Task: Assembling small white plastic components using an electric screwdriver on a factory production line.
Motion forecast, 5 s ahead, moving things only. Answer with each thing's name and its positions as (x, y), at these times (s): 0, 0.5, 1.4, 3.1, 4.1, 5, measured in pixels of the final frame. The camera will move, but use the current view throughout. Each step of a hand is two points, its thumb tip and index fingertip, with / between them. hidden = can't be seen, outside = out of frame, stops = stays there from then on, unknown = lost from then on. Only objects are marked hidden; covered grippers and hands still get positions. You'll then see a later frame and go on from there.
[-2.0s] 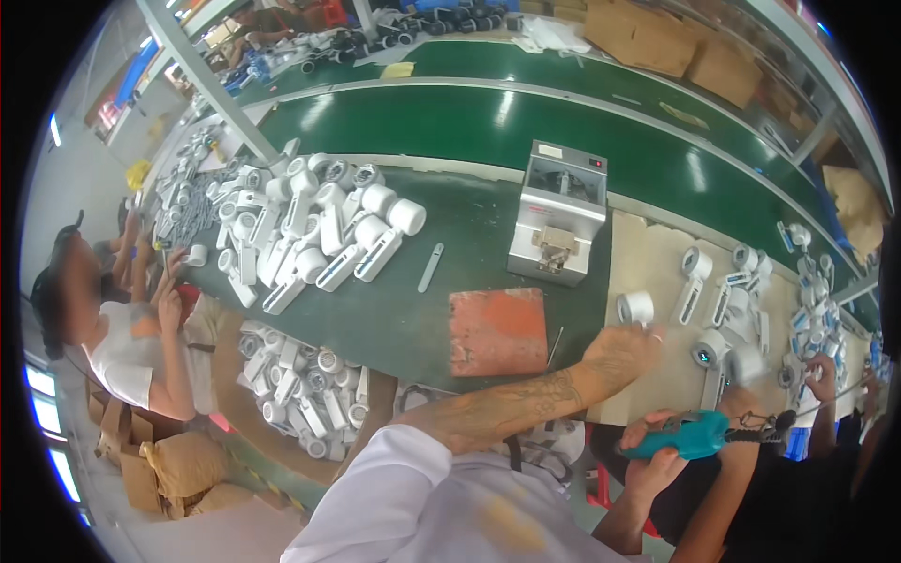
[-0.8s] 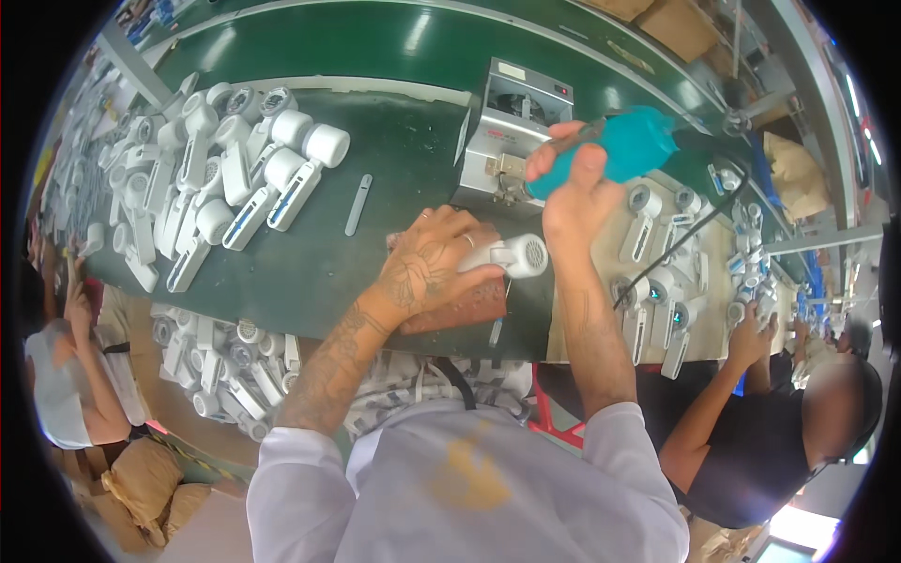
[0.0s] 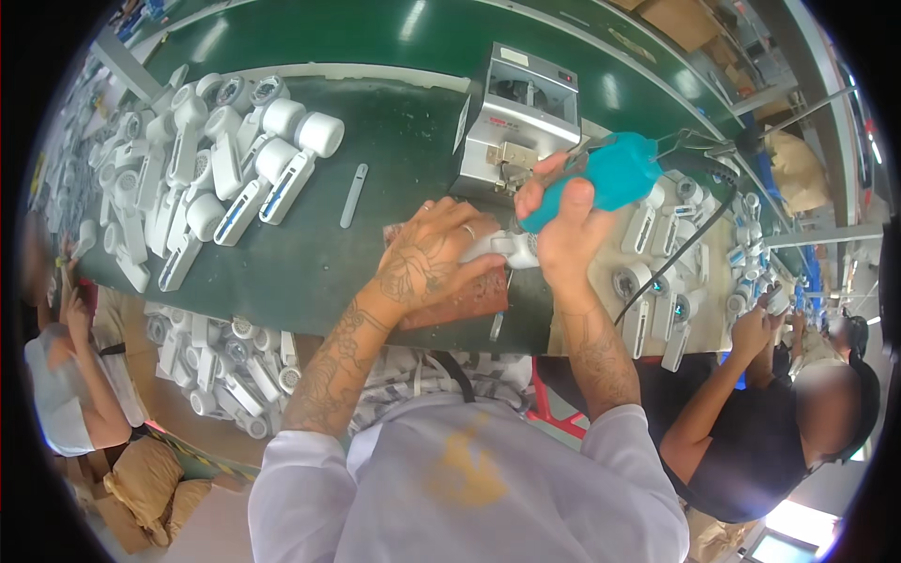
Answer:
teal electric screwdriver: (598, 179) (593, 203) (618, 172) (608, 322) (662, 388) (661, 360)
left hand: (497, 262)/(492, 229) (504, 273)/(496, 237) (488, 255)/(493, 232) (176, 106)/(179, 92) (596, 287)/(581, 278) (590, 284)/(583, 263)
right hand: (578, 182)/(543, 169) (582, 206)/(546, 197) (598, 164)/(555, 162) (570, 341)/(562, 311) (625, 406)/(612, 367) (638, 372)/(619, 333)

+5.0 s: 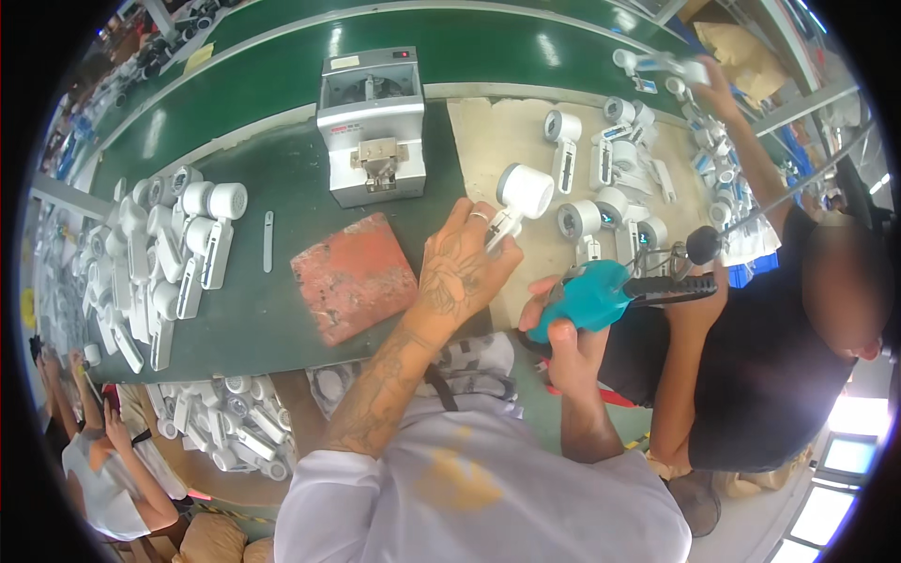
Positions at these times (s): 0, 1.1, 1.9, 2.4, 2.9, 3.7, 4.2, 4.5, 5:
teal electric screwdriver: (584, 300) (408, 171) stops
white handheld fan: (511, 214) (387, 286) (389, 309) (380, 319) (386, 316) (386, 317) (360, 321) (383, 319) (372, 328)
white plastic handle cover: hidden (418, 316) (480, 351) (429, 368) (440, 374) (455, 343) (442, 325) (441, 336) (441, 337)
left hand: (503, 240)/(490, 222) (370, 303)/(407, 278) (358, 309)/(395, 286) (357, 313)/(394, 291) (369, 321)/(399, 293) (405, 330)/(408, 291) (380, 335)/(373, 303) (376, 326)/(394, 297) (361, 322)/(392, 294)
right hand: (562, 321)/(543, 284) (412, 329)/(412, 281) (495, 360)/(478, 318) (407, 397)/(413, 336) (425, 364)/(419, 347) (437, 348)/(442, 330) (416, 341)/(430, 302) (417, 361)/(432, 312) (436, 352)/(450, 302)

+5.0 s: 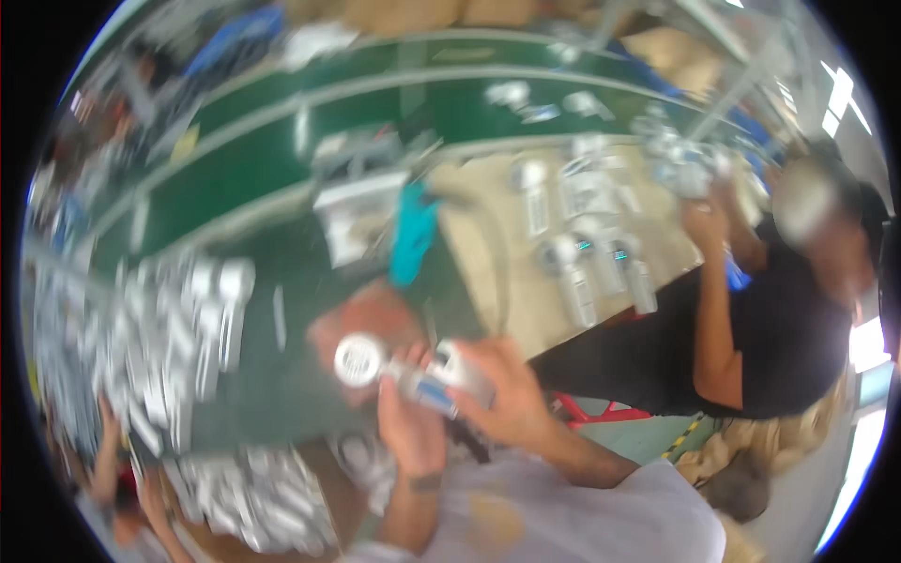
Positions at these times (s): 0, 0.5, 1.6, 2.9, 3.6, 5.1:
teal electric screwdriver: (412, 232) (412, 232) (412, 232) (460, 179) (387, 166) (404, 158)
white handheld fan: (394, 374) (397, 363) (386, 367) (408, 298) stops
white plastic handle cover: (462, 372) (428, 381) (425, 378) hidden hidden hidden
left hand: (384, 369)/(408, 341) (372, 375)/(412, 338) (391, 373)/(393, 339) (413, 313)/(399, 284) (403, 312)/(392, 284) (401, 310)/(390, 285)
right hand: (459, 387)/(466, 338) (425, 392)/(419, 351) (444, 394)/(446, 393) (441, 181)/(420, 178) (368, 170)/(369, 185) (378, 162)/(377, 176)

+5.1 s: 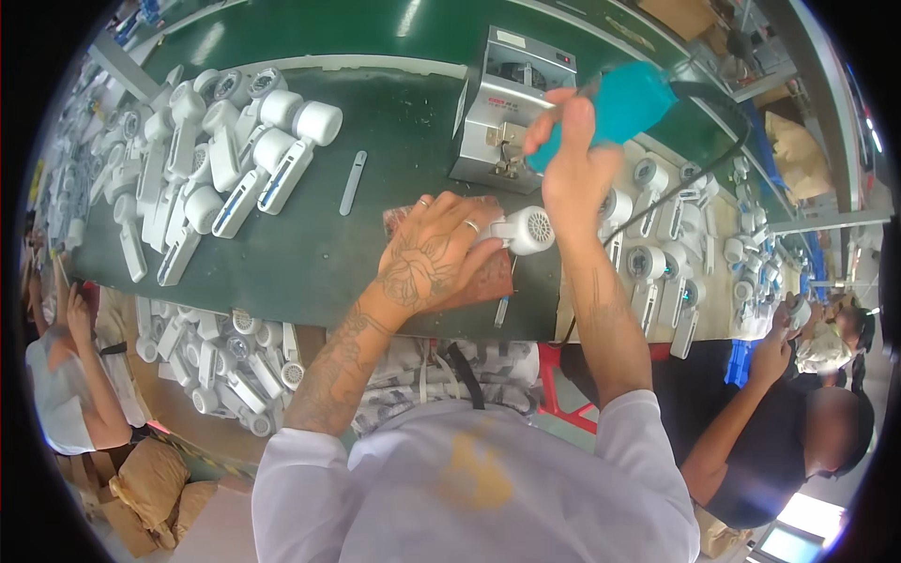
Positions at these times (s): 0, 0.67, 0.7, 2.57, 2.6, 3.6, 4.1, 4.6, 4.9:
teal electric screwdriver: (605, 113) (623, 175) (622, 177) (652, 352) (650, 350) (615, 105) (620, 121) (600, 121) (599, 145)
white handheld fan: (614, 225) (614, 225) (614, 225) (636, 238) (635, 239) (504, 232) (501, 225) (497, 228) (494, 228)
left hand: (493, 246)/(491, 216) (486, 239)/(492, 215) (485, 240)/(492, 216) (627, 253)/(597, 225) (618, 252)/(590, 228) (488, 241)/(484, 209) (495, 246)/(488, 209) stops
right hand: (574, 98)/(548, 107) (584, 165)/(551, 163) (583, 166)/(550, 164) (637, 375)/(605, 325) (627, 371)/(604, 331) (607, 108)/(553, 93) (587, 111)/(547, 109) (568, 106)/(538, 119) (576, 138)/(544, 141)

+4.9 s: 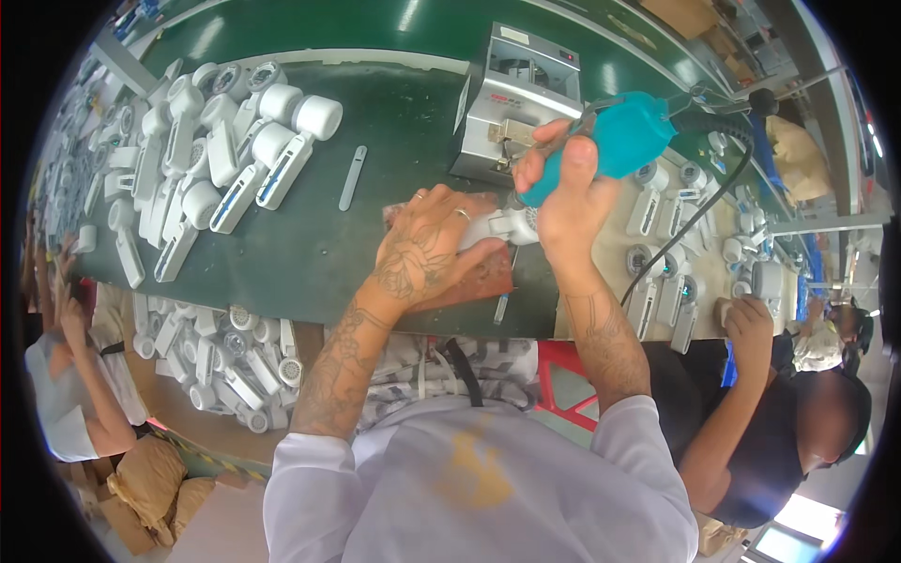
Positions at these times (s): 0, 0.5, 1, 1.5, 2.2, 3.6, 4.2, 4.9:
teal electric screwdriver: (602, 144) (587, 146) (597, 97) (615, 177) (648, 223) (668, 333) (683, 229) (598, 108)
white handheld fan: (496, 225) (495, 226) (503, 226) (500, 226) (518, 264) hidden hidden hidden
white handheld fan: hidden hidden (612, 237) (612, 237) hidden (596, 236) (523, 243) (502, 233)
left hand: (495, 245)/(490, 209) (493, 243)/(481, 208) (486, 235)/(488, 208) (487, 239)/(486, 207) (475, 272)/(485, 255) (567, 250)/(570, 227) (499, 250)/(505, 225) (487, 238)/(486, 217)
right hand: (580, 136)/(547, 138) (571, 139)/(535, 148) (565, 85)/(542, 97) (587, 173)/(563, 165) (663, 215)/(596, 204) (658, 354)/(625, 310) (691, 241)/(622, 189) (571, 96)/(539, 107)

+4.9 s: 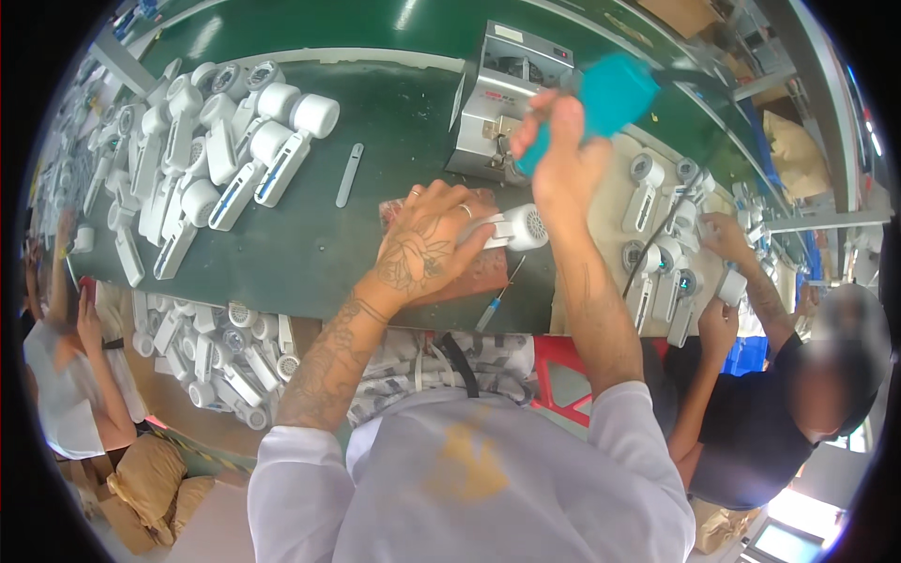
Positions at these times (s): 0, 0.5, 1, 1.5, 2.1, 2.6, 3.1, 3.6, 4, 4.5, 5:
teal electric screwdriver: (594, 107) (599, 159) (605, 144) (584, 104) (608, 194) (650, 247) (623, 339) (628, 337) (611, 328) (689, 279) (588, 108)
white handheld fan: (498, 229) (502, 235) (501, 232) (501, 232) (500, 236) (499, 252) hidden hidden hidden hidden hidden
white handheld fan: (642, 190) (642, 190) (642, 190) (642, 190) (642, 190) (642, 190) (642, 190) (642, 190) (650, 185) (499, 233) (498, 225)
left hand: (484, 234)/(484, 214) (488, 236)/(484, 217) (487, 236)/(480, 215) (486, 234)/(483, 212) (487, 238)/(479, 217) (499, 279)/(497, 242) (130, 138)/(112, 135) (656, 170)/(639, 158) (651, 196)/(647, 180) (492, 247)/(491, 221) (497, 242)/(495, 204)
right hand: (568, 95)/(536, 106) (567, 152)/(540, 156) (576, 128)/(545, 132) (559, 93)/(533, 107) (581, 185)/(550, 187) (664, 236)/(620, 213) (587, 344)/(579, 320) (611, 348)/(605, 324) (600, 345)/(601, 316) (701, 300)/(633, 230) (559, 101)/(538, 100)

